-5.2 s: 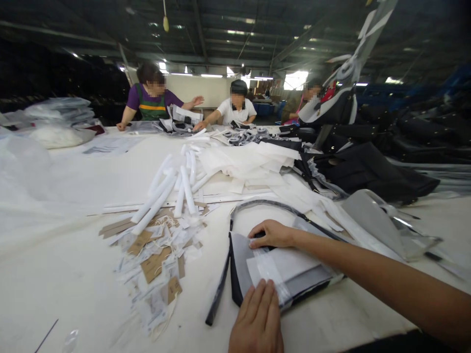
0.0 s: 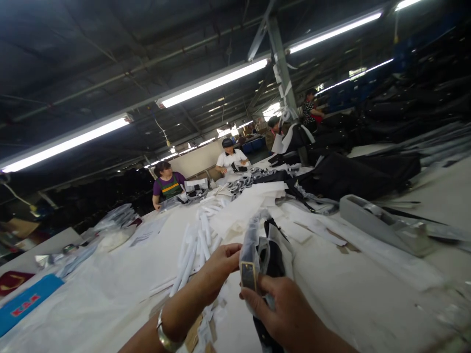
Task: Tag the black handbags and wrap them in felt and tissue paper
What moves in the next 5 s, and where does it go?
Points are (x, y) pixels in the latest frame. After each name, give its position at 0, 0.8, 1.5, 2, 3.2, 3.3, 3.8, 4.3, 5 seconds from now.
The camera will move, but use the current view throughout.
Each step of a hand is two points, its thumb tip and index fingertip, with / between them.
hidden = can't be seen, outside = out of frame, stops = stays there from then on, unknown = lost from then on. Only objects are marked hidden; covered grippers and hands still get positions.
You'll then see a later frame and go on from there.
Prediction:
black handbag with wrapped handle: (272, 273) (281, 267) (266, 270) (263, 276) (260, 290) (260, 293) (261, 302) (261, 306) (255, 313)
coiled strap in plastic wrap: (246, 262) (262, 251) (243, 249) (247, 252) (248, 251) (248, 251) (253, 252) stops
brown and white paper strip: hidden hidden hidden (328, 233) (276, 258) (268, 261) (251, 256) (253, 262) (239, 252)
left hand: (254, 249)/(260, 258) (257, 245)/(259, 243) (238, 249)/(234, 244) (241, 251)/(240, 245) (242, 249)/(247, 246) (246, 250)/(249, 246) (258, 259)/(260, 245) (253, 255)/(256, 244) (251, 256)/(211, 231)
right hand: (244, 289)/(246, 299) (268, 303)/(263, 308) (329, 239)/(331, 237) (332, 239)/(331, 237) (291, 267)/(295, 283) (280, 272)/(285, 287) (251, 266)/(257, 280) (255, 255)/(255, 271) (251, 251)/(252, 268)

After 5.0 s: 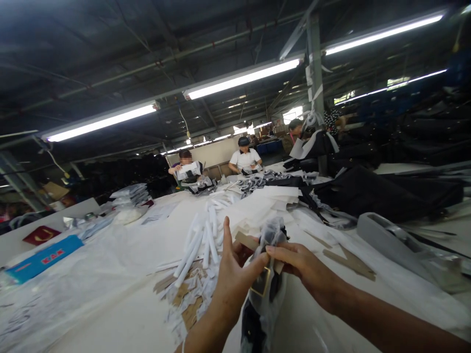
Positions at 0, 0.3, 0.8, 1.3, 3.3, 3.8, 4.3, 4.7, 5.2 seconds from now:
black handbag with wrapped handle: (263, 304) (267, 301) (273, 296) (273, 303) hidden (273, 280) (273, 304) (271, 307) (274, 310)
coiled strap in plastic wrap: (269, 245) (270, 244) (272, 243) (268, 242) hidden (257, 248) (268, 252) (269, 255) (271, 256)
brown and white paper strip: (254, 245) (256, 245) (267, 255) (262, 251) hidden (253, 255) (265, 254) (266, 259) (270, 261)
piece of clear tape: hidden hidden hidden hidden hidden (444, 263) (272, 255) (272, 260) (276, 262)
left hand: (266, 251)/(226, 221) (262, 248)/(248, 229) (265, 250)/(259, 246) (259, 257)/(262, 248) unknown
right hand: (268, 246)/(265, 263) (280, 247)/(268, 260) (268, 253)/(270, 268) (265, 249)/(269, 267) (459, 238)/(451, 242) (436, 263)/(434, 269) (271, 256)/(275, 270) (270, 260)/(278, 277) (276, 261)/(279, 263)

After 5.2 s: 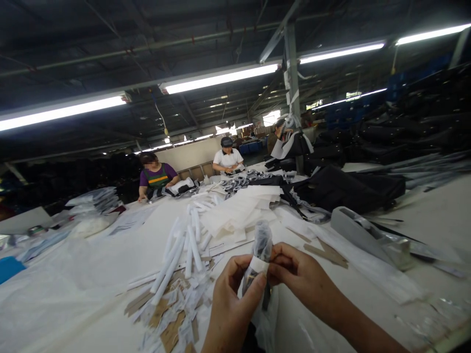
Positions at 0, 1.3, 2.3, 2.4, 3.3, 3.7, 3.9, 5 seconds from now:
black handbag with wrapped handle: (265, 319) (278, 298) (288, 292) stops
coiled strap in plastic wrap: (259, 260) (256, 241) (278, 260) stops
brown and white paper strip: (258, 266) (262, 245) (279, 244) hidden hidden hidden hidden hidden
brown hang tag with string and small packet: hidden hidden (181, 272) (188, 256) (267, 242) (271, 240) (274, 232) (266, 235)
left hand: (268, 274)/(262, 265) outside/(256, 316) (171, 242)/(172, 245) (179, 229)/(180, 231) (223, 206)/(220, 211) (223, 211)/(224, 207) (235, 227)/(234, 215) (266, 254)/(269, 256)
right hand: (265, 266)/(268, 267) (255, 242)/(261, 222) unknown

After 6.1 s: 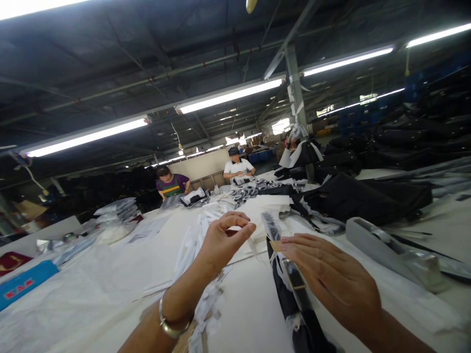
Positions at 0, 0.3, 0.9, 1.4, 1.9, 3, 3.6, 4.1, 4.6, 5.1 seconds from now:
brown hang tag with string and small packet: (277, 246) (281, 254) (291, 260) (316, 284) (357, 324) (350, 321) (315, 310) (312, 317) (310, 312) (310, 310)
left hand: (258, 224)/(253, 231) (261, 218)/(258, 226) (274, 213)/(274, 227) (307, 228)/(301, 242) (326, 274)/(322, 281) (287, 311)/(289, 323) (316, 326)/(314, 308) (312, 318)/(310, 305) (301, 307)/(306, 302) (301, 311)/(306, 300)
right hand: (300, 260)/(283, 252) (299, 274)/(287, 265) (280, 264)/(278, 227) (318, 315)/(299, 240) (340, 297)/(336, 314) (334, 327)/(318, 313) (315, 308)/(307, 284) (319, 312)/(291, 273) (312, 307)/(288, 267) (305, 309)/(291, 260)

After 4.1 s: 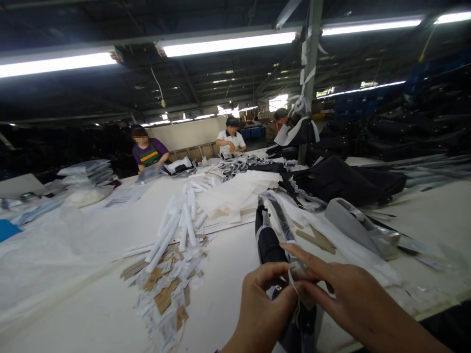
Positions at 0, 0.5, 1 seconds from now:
left hand: (301, 286)/(300, 274) (292, 276)/(297, 272) (292, 280)/(297, 271)
right hand: (306, 279)/(283, 245) (299, 275)/(280, 239) (294, 278)/(285, 233)

